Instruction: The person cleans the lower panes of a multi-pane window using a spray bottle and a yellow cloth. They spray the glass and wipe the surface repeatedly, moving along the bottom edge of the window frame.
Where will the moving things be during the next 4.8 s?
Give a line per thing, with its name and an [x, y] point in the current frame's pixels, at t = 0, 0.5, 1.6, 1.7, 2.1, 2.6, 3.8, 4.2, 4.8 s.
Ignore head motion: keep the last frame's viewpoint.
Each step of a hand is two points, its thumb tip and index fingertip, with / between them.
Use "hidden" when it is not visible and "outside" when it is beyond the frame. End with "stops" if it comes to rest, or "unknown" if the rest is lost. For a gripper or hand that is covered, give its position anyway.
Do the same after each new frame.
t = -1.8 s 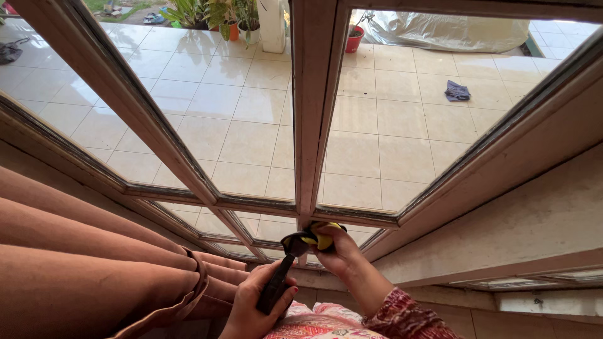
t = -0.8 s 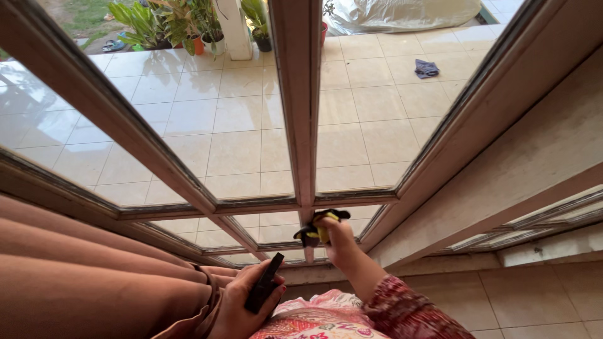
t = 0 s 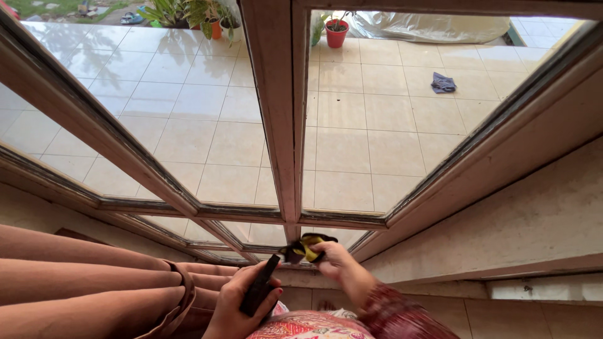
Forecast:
black spray bottle: [259, 287] [270, 282] [279, 280] [278, 280] [276, 280] [280, 277] [269, 283] [263, 286] [270, 290]
yellow and dark cleaning cloth: [307, 248] [316, 244] [333, 244] [329, 242] [331, 243] [342, 239] [339, 251] [332, 249] [329, 249]
left hand: [278, 291]/[272, 259] [289, 286]/[285, 254] [298, 285]/[295, 253] [296, 285]/[294, 254] [293, 286]/[292, 254] [298, 283]/[295, 253] [287, 289]/[283, 257] [282, 293]/[278, 261] [287, 295]/[283, 263]
right hand: [312, 245]/[308, 239] [327, 242]/[321, 236] [343, 236]/[337, 233] [349, 239]/[342, 232] [345, 238]/[339, 233] [365, 236]/[361, 230] [345, 238]/[342, 237] stops

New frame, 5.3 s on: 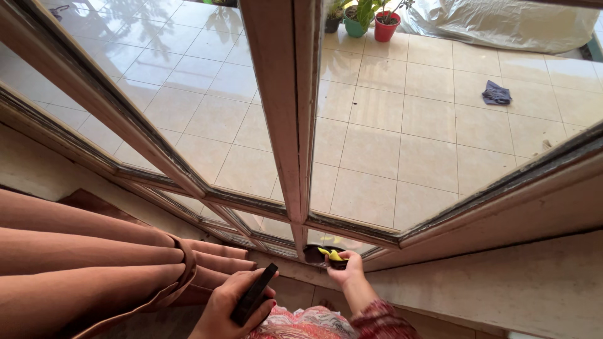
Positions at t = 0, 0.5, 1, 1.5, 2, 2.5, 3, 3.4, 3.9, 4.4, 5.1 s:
black spray bottle: [253, 296] [251, 295] [250, 294] [250, 294] [250, 292] [247, 291] [224, 302] [248, 292] [258, 290] [263, 293] [258, 294]
yellow and dark cleaning cloth: [326, 255] [324, 255] [316, 252] [314, 252] [307, 252] [304, 253] [306, 257] [306, 252] [315, 256] [328, 262] [300, 252]
left hand: [271, 303]/[270, 270] [268, 302]/[268, 269] [267, 302]/[267, 268] [267, 302]/[266, 269] [267, 299]/[265, 263] [265, 299]/[262, 266] [245, 310]/[245, 276] [266, 300]/[266, 267] [274, 301]/[276, 264] [280, 302]/[284, 268] [275, 303]/[275, 267]
right hand: [340, 251]/[336, 249] [337, 251]/[333, 249] [331, 251]/[326, 247] [331, 251]/[328, 244] [323, 248]/[318, 244] [318, 247]/[312, 244] [316, 246]/[314, 240] [321, 254]/[316, 243] [333, 251]/[328, 245] [339, 255]/[336, 250] [306, 250]/[305, 243]

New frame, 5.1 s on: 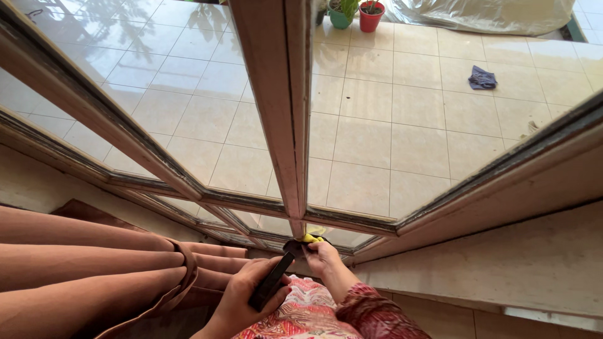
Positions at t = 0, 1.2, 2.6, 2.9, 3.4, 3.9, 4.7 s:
black spray bottle: [269, 283] [250, 290] [246, 290] [248, 289] [247, 285] [246, 285] [248, 280]
yellow and dark cleaning cloth: [305, 243] [340, 251] [342, 253] [313, 251] [318, 251] [318, 251] [342, 248]
left hand: [287, 291]/[284, 256] [269, 297]/[268, 263] [265, 297]/[266, 262] [266, 297]/[268, 263] [264, 295]/[268, 261] [264, 295]/[267, 262] [267, 290]/[269, 255]
right hand: [311, 240]/[310, 233] [340, 240]/[341, 232] [334, 240]/[339, 235] [316, 239]/[319, 234] [322, 239]/[326, 233] [321, 235]/[321, 230] [346, 237]/[348, 231]

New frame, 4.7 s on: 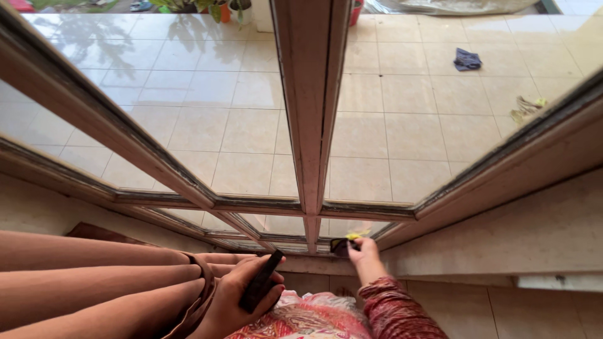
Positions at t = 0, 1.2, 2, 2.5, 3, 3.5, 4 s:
black spray bottle: [260, 282] [294, 275] [294, 274] [293, 275] [288, 275] stops
yellow and dark cleaning cloth: [347, 244] [332, 228] [358, 232] [363, 230] [358, 229] [355, 232] [346, 232]
left hand: [280, 290]/[278, 256] [311, 281]/[310, 249] [313, 282]/[310, 249] [310, 281]/[308, 250] [305, 280]/[303, 249] stops
right hand: [350, 232]/[351, 227] [344, 230]/[338, 219] [374, 225]/[375, 223] [361, 225]/[357, 221] [357, 224]/[358, 219] [357, 226]/[361, 226] [349, 226]/[351, 224]

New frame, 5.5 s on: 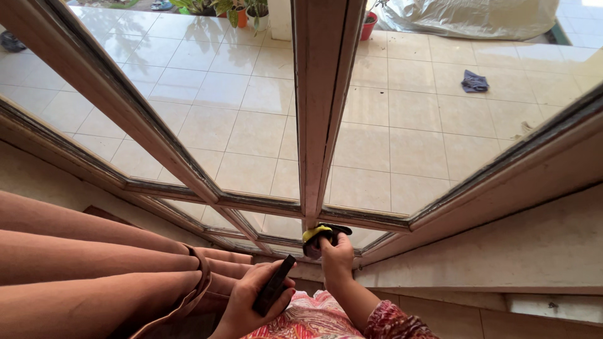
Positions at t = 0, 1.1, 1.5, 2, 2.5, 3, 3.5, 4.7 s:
black spray bottle: [273, 286] [244, 279] [268, 274] [269, 271] [277, 265] [259, 278] [204, 283] [147, 283]
yellow and dark cleaning cloth: [321, 237] [323, 257] [345, 256] [337, 253] [351, 241] [339, 254] [270, 258] [284, 242]
left hand: [291, 293]/[287, 262] [266, 286]/[263, 253] [286, 281]/[286, 251] [287, 280]/[287, 247] [294, 263]/[292, 243] [269, 248]/[267, 252] [223, 258]/[219, 251] [165, 271]/[171, 248]
right hand: [322, 234]/[323, 233] [323, 246]/[321, 243] [351, 247]/[352, 243] [355, 246]/[350, 241] [380, 242]/[377, 237] [367, 249]/[359, 247] [290, 255]/[284, 249] [298, 235]/[295, 230]

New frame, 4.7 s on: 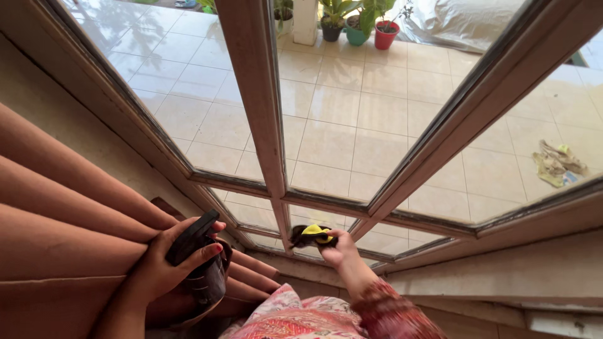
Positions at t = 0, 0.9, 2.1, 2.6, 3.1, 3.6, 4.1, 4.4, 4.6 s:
black spray bottle: [200, 259] [216, 261] [197, 251] stops
yellow and dark cleaning cloth: [313, 235] [304, 227] [303, 234] [284, 230] [300, 228] [300, 228] [294, 228] [301, 226] [312, 229]
left hand: [217, 248]/[220, 228] [233, 249]/[231, 228] [216, 239]/[218, 221] stops
right hand: [327, 228]/[323, 224] [327, 223]/[321, 221] [317, 226]/[312, 227] [297, 218]/[292, 216] [321, 226]/[315, 216] [319, 223]/[313, 221] [300, 225]/[289, 223] [311, 226]/[311, 221] [316, 226]/[318, 221]

